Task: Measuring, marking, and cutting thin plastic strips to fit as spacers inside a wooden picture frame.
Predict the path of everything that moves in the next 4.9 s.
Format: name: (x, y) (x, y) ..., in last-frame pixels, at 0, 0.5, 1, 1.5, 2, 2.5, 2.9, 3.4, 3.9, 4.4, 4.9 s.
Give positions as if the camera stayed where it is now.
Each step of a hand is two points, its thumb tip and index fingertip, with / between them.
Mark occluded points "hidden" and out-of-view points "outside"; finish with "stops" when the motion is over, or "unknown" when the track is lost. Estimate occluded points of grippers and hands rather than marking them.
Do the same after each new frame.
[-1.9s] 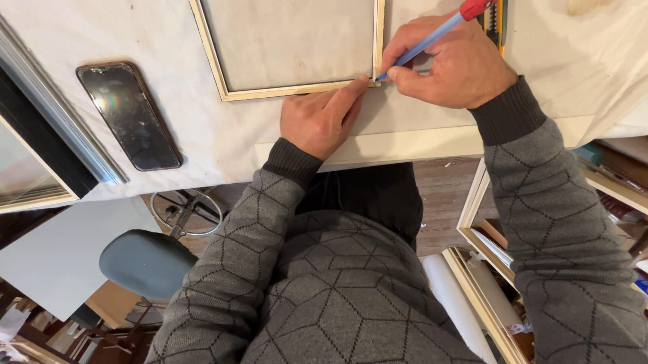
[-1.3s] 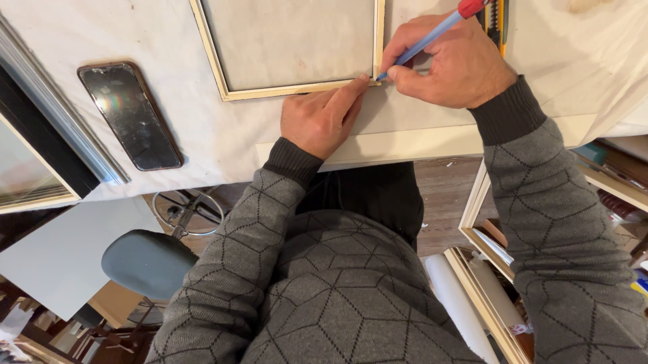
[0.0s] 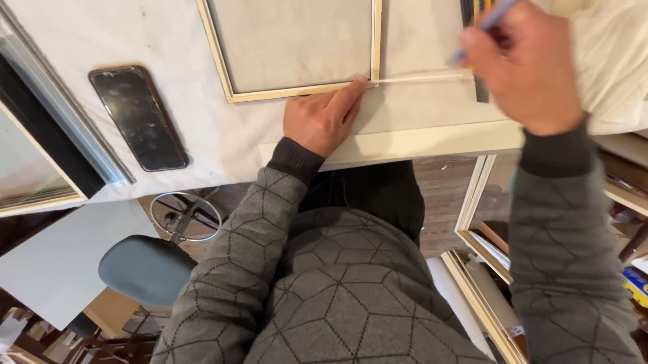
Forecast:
blue pen with red cap: (488, 22) (476, 122) stops
yellow and black utility knife: (476, 18) (476, 18) (476, 18) (476, 18) (476, 18) (512, 85) (397, 199) (370, 203) (363, 199) (362, 200) (363, 193)
thin white plastic strip: (377, 81) (364, 84) (359, 96) (354, 151) (354, 153) (329, 164) (318, 167) stops
left hand: (359, 96)/(364, 80) (351, 97)/(356, 84) (347, 114)/(349, 94) (327, 160)/(334, 145) (332, 161)/(342, 150) (314, 172)/(322, 166) (307, 173)/(313, 167) (314, 182)/(323, 168) stops
right hand: (469, 40)/(476, 42) (469, 62)/(484, 61) (403, 96)/(407, 93) (405, 144)/(408, 139) (455, 49)/(437, 48) (491, 93)/(519, 76) (401, 196)/(407, 178) (374, 201)/(379, 179) (369, 201)/(373, 177) (371, 203)/(371, 176) (366, 194)/(376, 180)

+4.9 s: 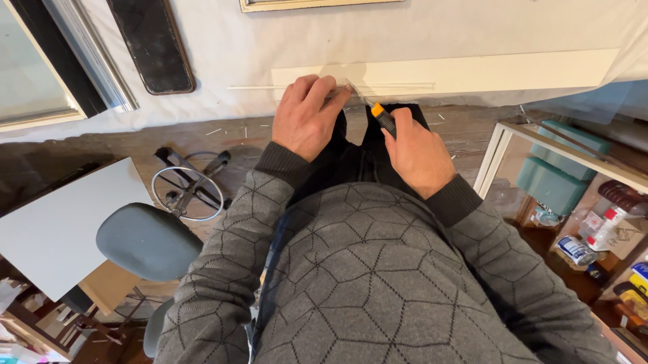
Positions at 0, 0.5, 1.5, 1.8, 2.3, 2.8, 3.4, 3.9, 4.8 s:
yellow and black utility knife: (386, 119) (386, 121) (389, 128) (457, 96) (507, 38) (538, 26) stops
thin white plastic strip: (338, 86) (338, 88) (283, 87) (282, 83) (286, 83) (291, 64) (375, 32) outside outside
left hand: (336, 109)/(348, 87) (334, 108)/(348, 85) (333, 106)/(346, 85) (328, 108)/(344, 84) (276, 91)/(280, 72) (276, 84)/(278, 76) (323, 44)/(327, 34) (215, 5)/outside (231, 12)/outside
right hand: (384, 135)/(396, 119) (384, 133)/(397, 120) (388, 140)/(401, 127) (444, 110)/(464, 93) (485, 62)/(509, 28) (493, 49)/(498, 12) (441, 20)/(437, 26) outside outside

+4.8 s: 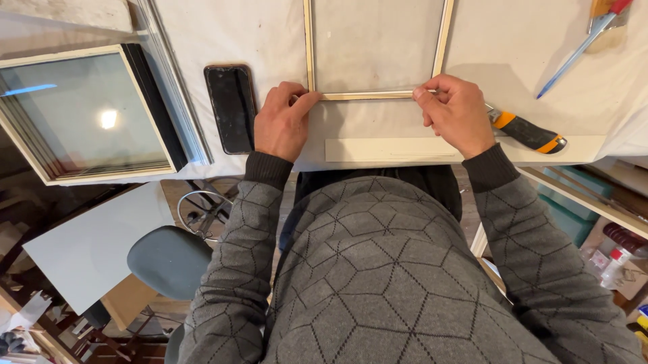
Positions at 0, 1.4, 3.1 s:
light wooden picture frame with glass: (378, 30) (378, 30) outside
left hand: (305, 106)/(316, 94) (309, 102)/(317, 92) (382, 107)/(365, 90)
right hand: (416, 92)/(418, 100) (424, 102)/(433, 91) outside

